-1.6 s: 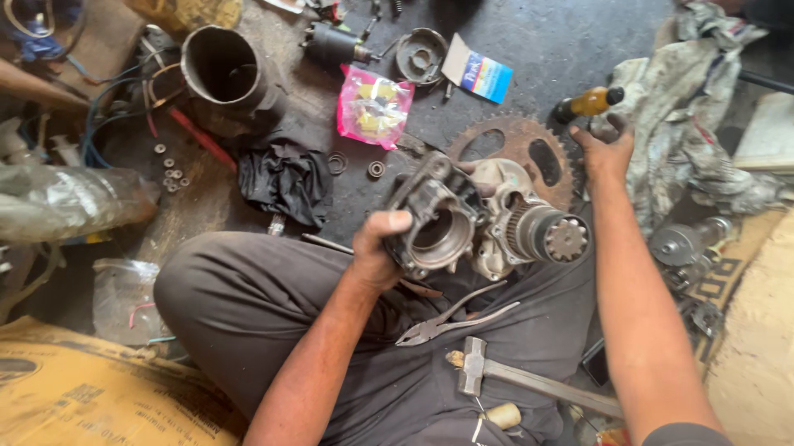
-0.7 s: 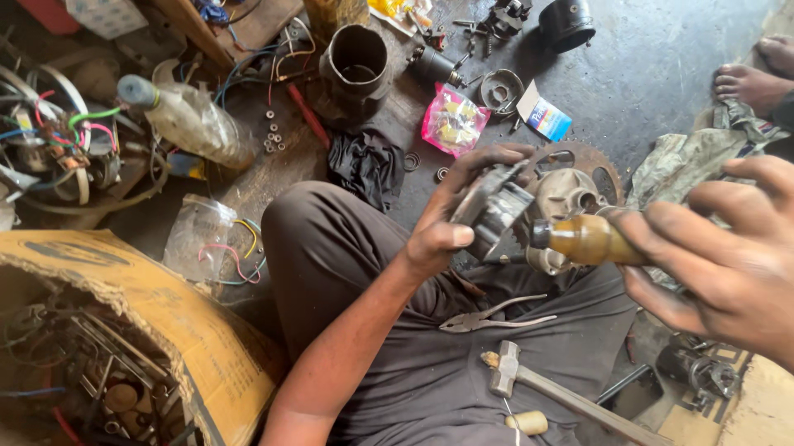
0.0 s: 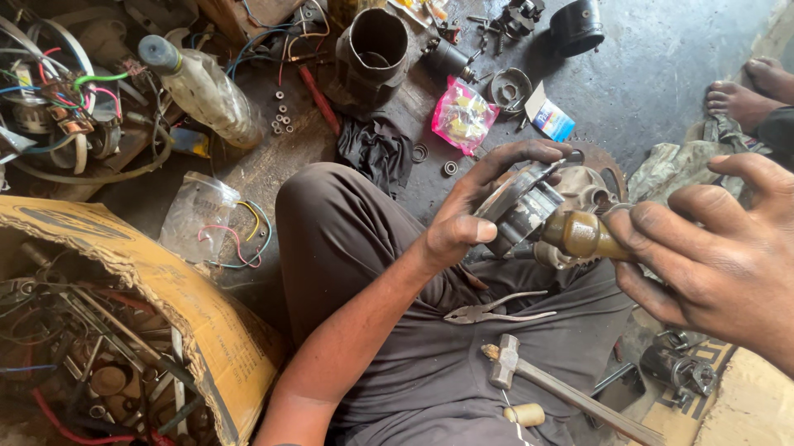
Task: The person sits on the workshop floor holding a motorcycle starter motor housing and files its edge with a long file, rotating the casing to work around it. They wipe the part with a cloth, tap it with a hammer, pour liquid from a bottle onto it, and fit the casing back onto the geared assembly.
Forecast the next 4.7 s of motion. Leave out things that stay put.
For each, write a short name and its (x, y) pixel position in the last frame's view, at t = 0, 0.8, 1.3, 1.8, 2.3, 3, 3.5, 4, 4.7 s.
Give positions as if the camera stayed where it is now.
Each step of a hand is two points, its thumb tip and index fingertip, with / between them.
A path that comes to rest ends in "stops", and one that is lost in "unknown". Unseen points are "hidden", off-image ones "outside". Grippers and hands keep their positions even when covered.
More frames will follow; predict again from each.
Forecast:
metal starter motor housing: (524, 207) (524, 202) (528, 192) (555, 187) (565, 189) (556, 192) (543, 183) (554, 186) (564, 186)
small amber oil bottle: (591, 235) (586, 234) (585, 237) (793, 180) (643, 186) (723, 177) stops
left hand: (487, 230)/(543, 158) (492, 227)/(548, 160) (490, 214)/(550, 144) (532, 201)/(573, 138) (545, 218)/(581, 161) (514, 222)/(570, 163) (489, 207)/(557, 143) (514, 218)/(569, 155) (548, 236)/(581, 138)
right hand: (637, 258)/(628, 219) (614, 261)/(611, 221) (608, 266)/(613, 221) (751, 191)/outside (638, 193)/(666, 180) (518, 258)/(524, 221) (488, 316)/(500, 217) (526, 310)/(515, 223) (557, 227)/(571, 191)

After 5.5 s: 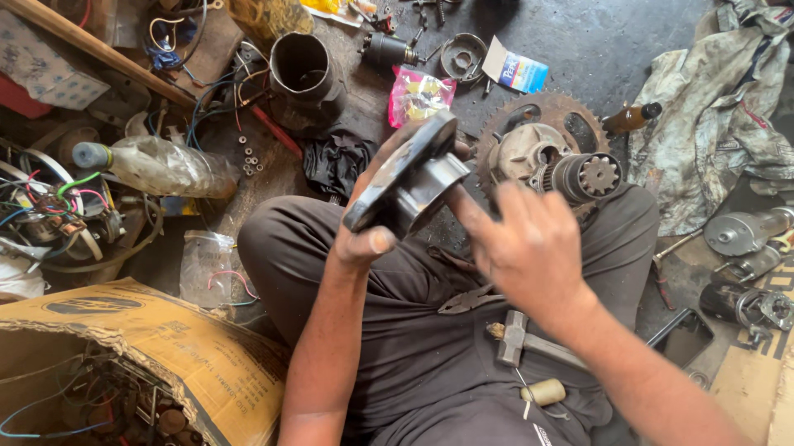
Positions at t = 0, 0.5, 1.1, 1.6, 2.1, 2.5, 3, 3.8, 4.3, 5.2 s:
metal starter motor housing: (407, 178) (413, 177) (431, 180) (435, 188) (455, 196) (402, 165) (419, 174) (395, 178) (393, 176) (419, 171)
small amber oil bottle: (630, 119) (630, 119) (630, 119) (630, 119) (630, 119) (630, 119) (674, 63) (417, 189) (424, 182) (758, 29)
left hand: (387, 241)/(422, 120) (392, 238)/(425, 121) (423, 245)/(432, 129) (338, 204)/(454, 127) (411, 235)/(473, 141) (357, 193)/(404, 94) (373, 205)/(427, 109) (351, 220)/(409, 119) (351, 221)/(412, 119) (365, 220)/(418, 118)
right hand: (481, 220)/(445, 179) (417, 275)/(403, 205) (430, 273)/(432, 222) (480, 234)/(473, 205) (454, 258)/(446, 227) (780, 110)/outside (654, 83)/(739, 32) (536, 183)/(466, 166) (523, 168)/(467, 167) (706, 60)/outside

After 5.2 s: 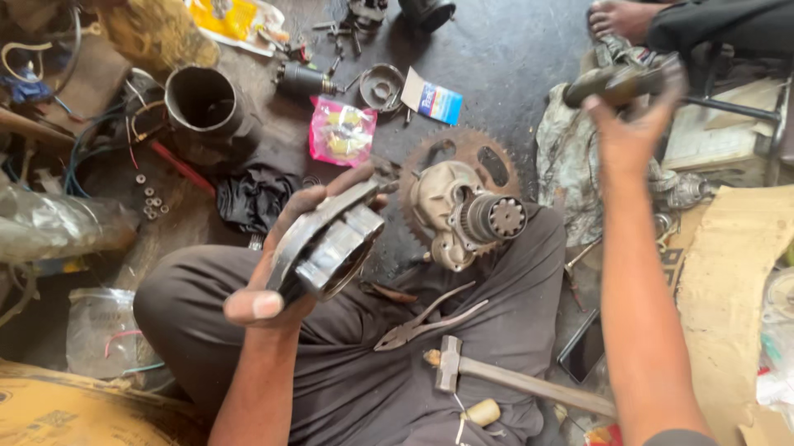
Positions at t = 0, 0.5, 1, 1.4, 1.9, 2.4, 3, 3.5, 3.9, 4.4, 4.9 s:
metal starter motor housing: (329, 242) (323, 230) (310, 262) (304, 262) (315, 262) (307, 253) (325, 274) (302, 266) (281, 262) (270, 268) (264, 265)
small amber oil bottle: (620, 84) (534, 130) stops
geared starter assembly with pinion: (464, 214) (464, 214) (464, 214) (464, 214) (464, 214) (464, 214) (464, 214) (464, 214) (464, 214) (445, 221) (450, 218)
left hand: (271, 302)/(324, 186) (271, 290)/(329, 176) (258, 331)/(318, 218) (251, 334)/(311, 218) (271, 330)/(322, 217) (260, 320)/(320, 201) (295, 341)/(350, 223) (240, 321)/(324, 202) (249, 327)/(300, 214) (249, 327)/(291, 217) (239, 324)/(290, 212)
right hand: (586, 104)/(676, 55) (557, 130)/(608, 105) (376, 294)/(355, 262) (324, 389)/(330, 315) (328, 385)/(333, 300) (374, 271)/(355, 246) (378, 350)/(368, 284) (400, 248)/(367, 241) (407, 346)/(406, 309) (469, 243)/(487, 198) (484, 255)/(493, 196)

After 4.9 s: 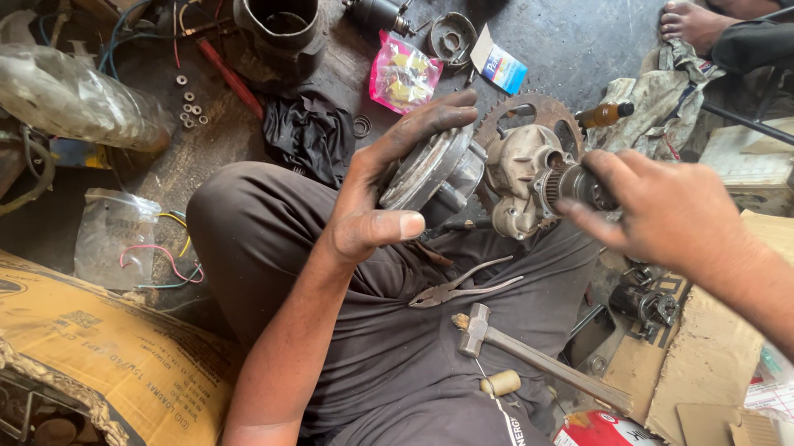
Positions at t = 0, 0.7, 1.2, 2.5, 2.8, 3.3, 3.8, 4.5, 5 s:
metal starter motor housing: (434, 173) (450, 171) (470, 145) (408, 161) (410, 159) (443, 160) (432, 156) (425, 155) (433, 140)
small amber oil bottle: (603, 115) (603, 115) (603, 115) (677, 250) (674, 241) (673, 193) (667, 239) (640, 243) (661, 146)
left hand: (412, 228)/(458, 125) (426, 222)/(467, 127) (455, 186)/(479, 96) (388, 192)/(416, 101) (387, 191)/(416, 98) (421, 185)/(445, 96) (411, 183)/(439, 93) (401, 185)/(432, 95) (414, 167)/(438, 78)
right hand: (582, 219)/(602, 163) (568, 214)/(590, 167) (597, 142)/(621, 129) (684, 262)/(701, 242) (676, 253)/(697, 231) (683, 210)/(695, 185) (663, 250)/(681, 229) (640, 262)/(659, 244) (703, 150)/(681, 122)

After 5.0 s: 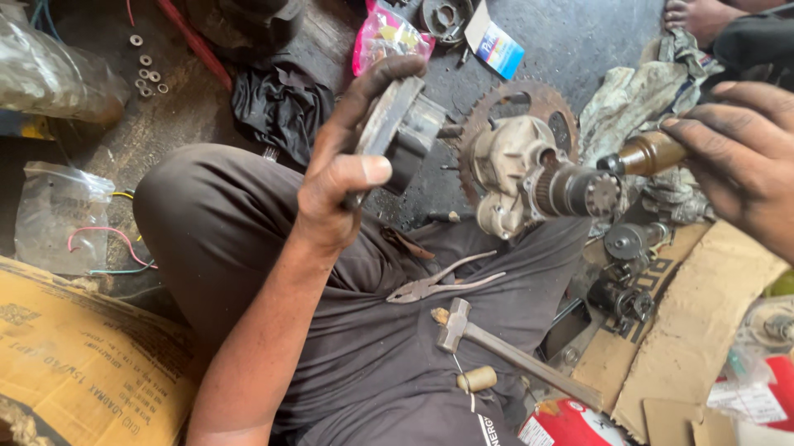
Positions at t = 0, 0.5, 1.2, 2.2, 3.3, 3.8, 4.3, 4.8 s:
metal starter motor housing: (399, 139) (377, 111) (365, 120) (368, 122) (406, 109) (390, 127) (386, 129) (396, 132)
small amber oil bottle: (653, 154) (666, 130) (668, 166) (678, 180) (601, 95) stops
left hand: (374, 172)/(410, 65) (350, 152)/(401, 54) (344, 169)/(391, 60) (338, 170)/(383, 54) (382, 139)/(413, 46) (363, 159)/(401, 59) (362, 164)/(400, 61) (373, 165)/(410, 64)
right hand: (695, 159)/(677, 129) (689, 113)/(677, 101) (686, 154)/(665, 129) (669, 181)/(690, 146) (693, 136)/(702, 107) (558, 213)/(566, 176) (566, 204)/(610, 181) (570, 208)/(596, 172)

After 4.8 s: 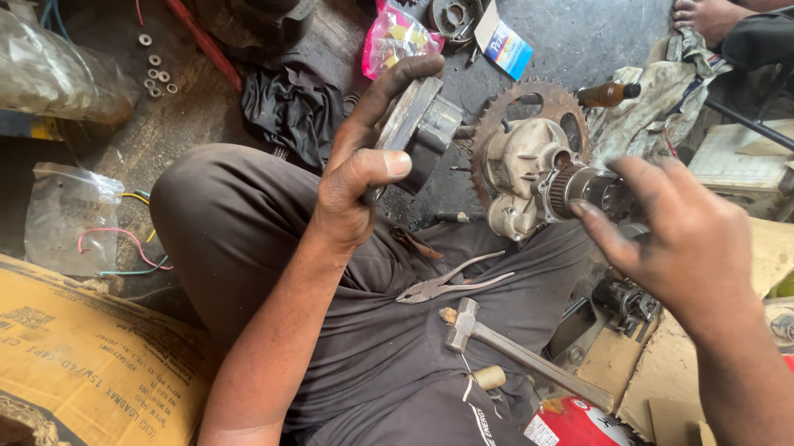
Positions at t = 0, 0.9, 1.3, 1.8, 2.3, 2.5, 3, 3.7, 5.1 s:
metal starter motor housing: (416, 136) (423, 136) (431, 135) (442, 129) (485, 124) (495, 129) (472, 140) (498, 173) outside
dirty grey cloth: (651, 109) (651, 109) (651, 109) (651, 109) (670, 115) (665, 124) (657, 161) (721, 231) (721, 231)
left hand: (395, 170)/(429, 69) (398, 167)/(436, 71) (411, 164)/(442, 64) (430, 142)/(440, 51) (492, 132)/(479, 55) (504, 135)/(487, 60) (469, 147)/(468, 71) (492, 216)/(491, 128) (789, 324)/outside
right hand: (580, 210)/(607, 174) (568, 213)/(596, 165) (584, 230)/(582, 185) (726, 123)/(719, 134) (624, 163)/(634, 146) (640, 158)/(643, 159) (662, 152)/(680, 136) (529, 417)/(557, 389) (619, 407)/(610, 367)

